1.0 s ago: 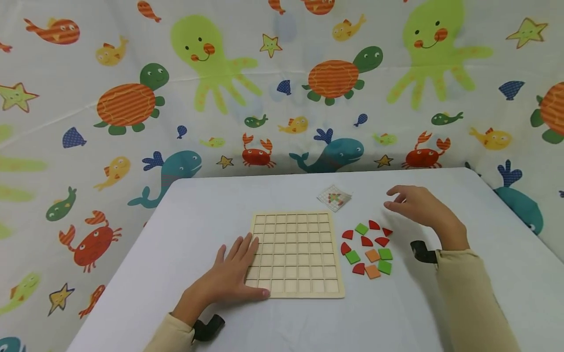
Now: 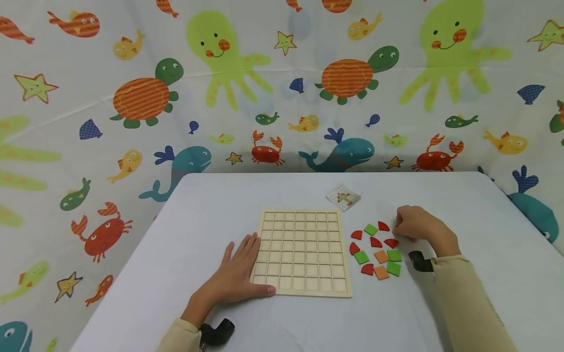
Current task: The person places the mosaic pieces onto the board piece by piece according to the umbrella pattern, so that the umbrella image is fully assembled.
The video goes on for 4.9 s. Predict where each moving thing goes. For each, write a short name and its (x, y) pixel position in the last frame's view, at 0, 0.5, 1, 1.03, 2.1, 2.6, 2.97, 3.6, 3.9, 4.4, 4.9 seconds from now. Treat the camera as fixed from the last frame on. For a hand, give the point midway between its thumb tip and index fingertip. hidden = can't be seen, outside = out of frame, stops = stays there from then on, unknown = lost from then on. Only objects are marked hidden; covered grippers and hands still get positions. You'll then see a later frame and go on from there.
red triangle tile: (393, 224) (391, 216) (326, 204) (323, 203) (298, 227) stops
right hand: (394, 232) (383, 218) (322, 202) (318, 203) (294, 226) (295, 225) (293, 224) (313, 211) (357, 211) (377, 201) (379, 228)

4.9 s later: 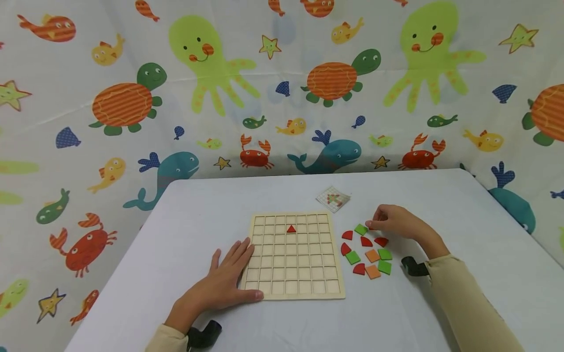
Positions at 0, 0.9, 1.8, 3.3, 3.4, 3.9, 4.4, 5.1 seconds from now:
red quarter-circle tile: (371, 226) (369, 223) (336, 213) (277, 236) stops
right hand: (367, 228) (366, 226) (332, 209) (273, 233) (272, 234) (274, 234) (274, 234) (293, 219)

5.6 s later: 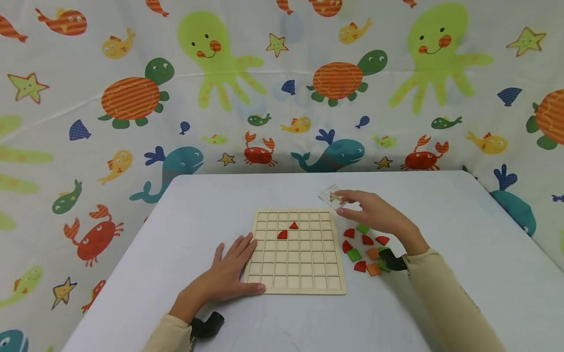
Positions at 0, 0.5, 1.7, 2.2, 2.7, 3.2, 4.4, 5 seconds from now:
green square tile: (362, 229) (362, 229) (359, 224) (360, 222) (359, 216) (344, 214) (295, 230) (292, 234)
right hand: (332, 205) (355, 222) (354, 229) (353, 227) (350, 222) (336, 218) (288, 238) (286, 241)

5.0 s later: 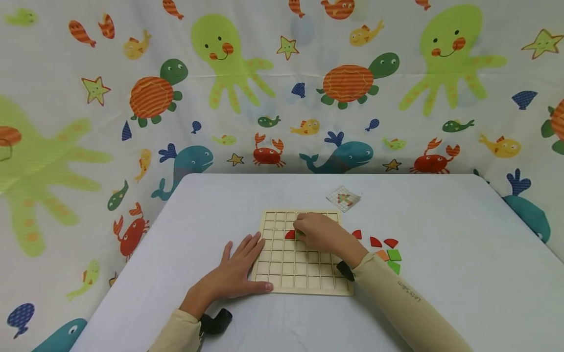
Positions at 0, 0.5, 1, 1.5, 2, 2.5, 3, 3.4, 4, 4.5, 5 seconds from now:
red quarter-circle tile: (357, 234) (357, 234) (357, 234) (357, 234) (357, 234) (356, 234) (355, 231) (348, 224) (333, 221) (316, 221) (312, 233)
right hand: (293, 239) (293, 237) (309, 223) (329, 218) (345, 231) (348, 238) (349, 235) (344, 224) (331, 219) (312, 221) (310, 232)

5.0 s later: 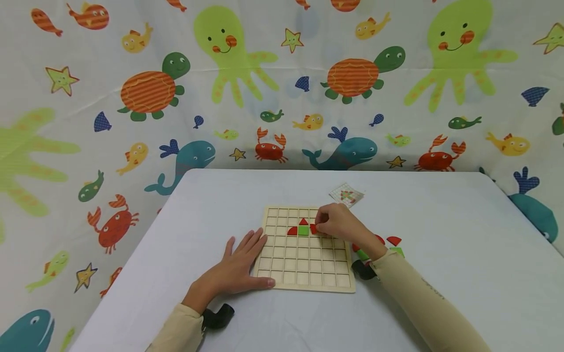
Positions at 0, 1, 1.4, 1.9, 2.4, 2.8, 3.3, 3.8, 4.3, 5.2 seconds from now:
red quarter-circle tile: (394, 241) (394, 241) (394, 241) (394, 241) (394, 241) (394, 241) (392, 241) (386, 230) (370, 227) (313, 224)
right hand: (312, 228) (313, 230) (337, 224) (379, 230) (389, 240) (390, 245) (388, 241) (381, 229) (364, 222) (307, 218)

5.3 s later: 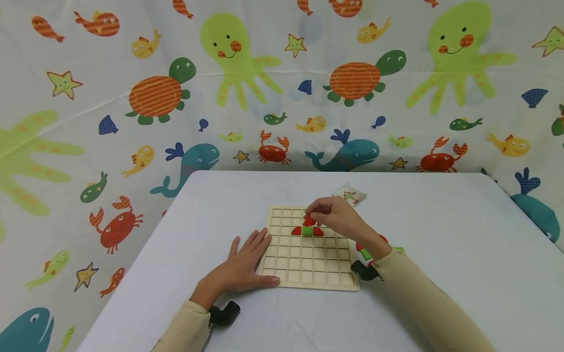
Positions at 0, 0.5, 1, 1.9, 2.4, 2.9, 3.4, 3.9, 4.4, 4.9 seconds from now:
red quarter-circle tile: (310, 220) (295, 227) (285, 235) (283, 240) stops
right hand: (304, 215) (287, 220) (281, 230) (279, 234) (281, 238) (277, 223) (327, 218) (374, 219) (398, 238) (398, 250)

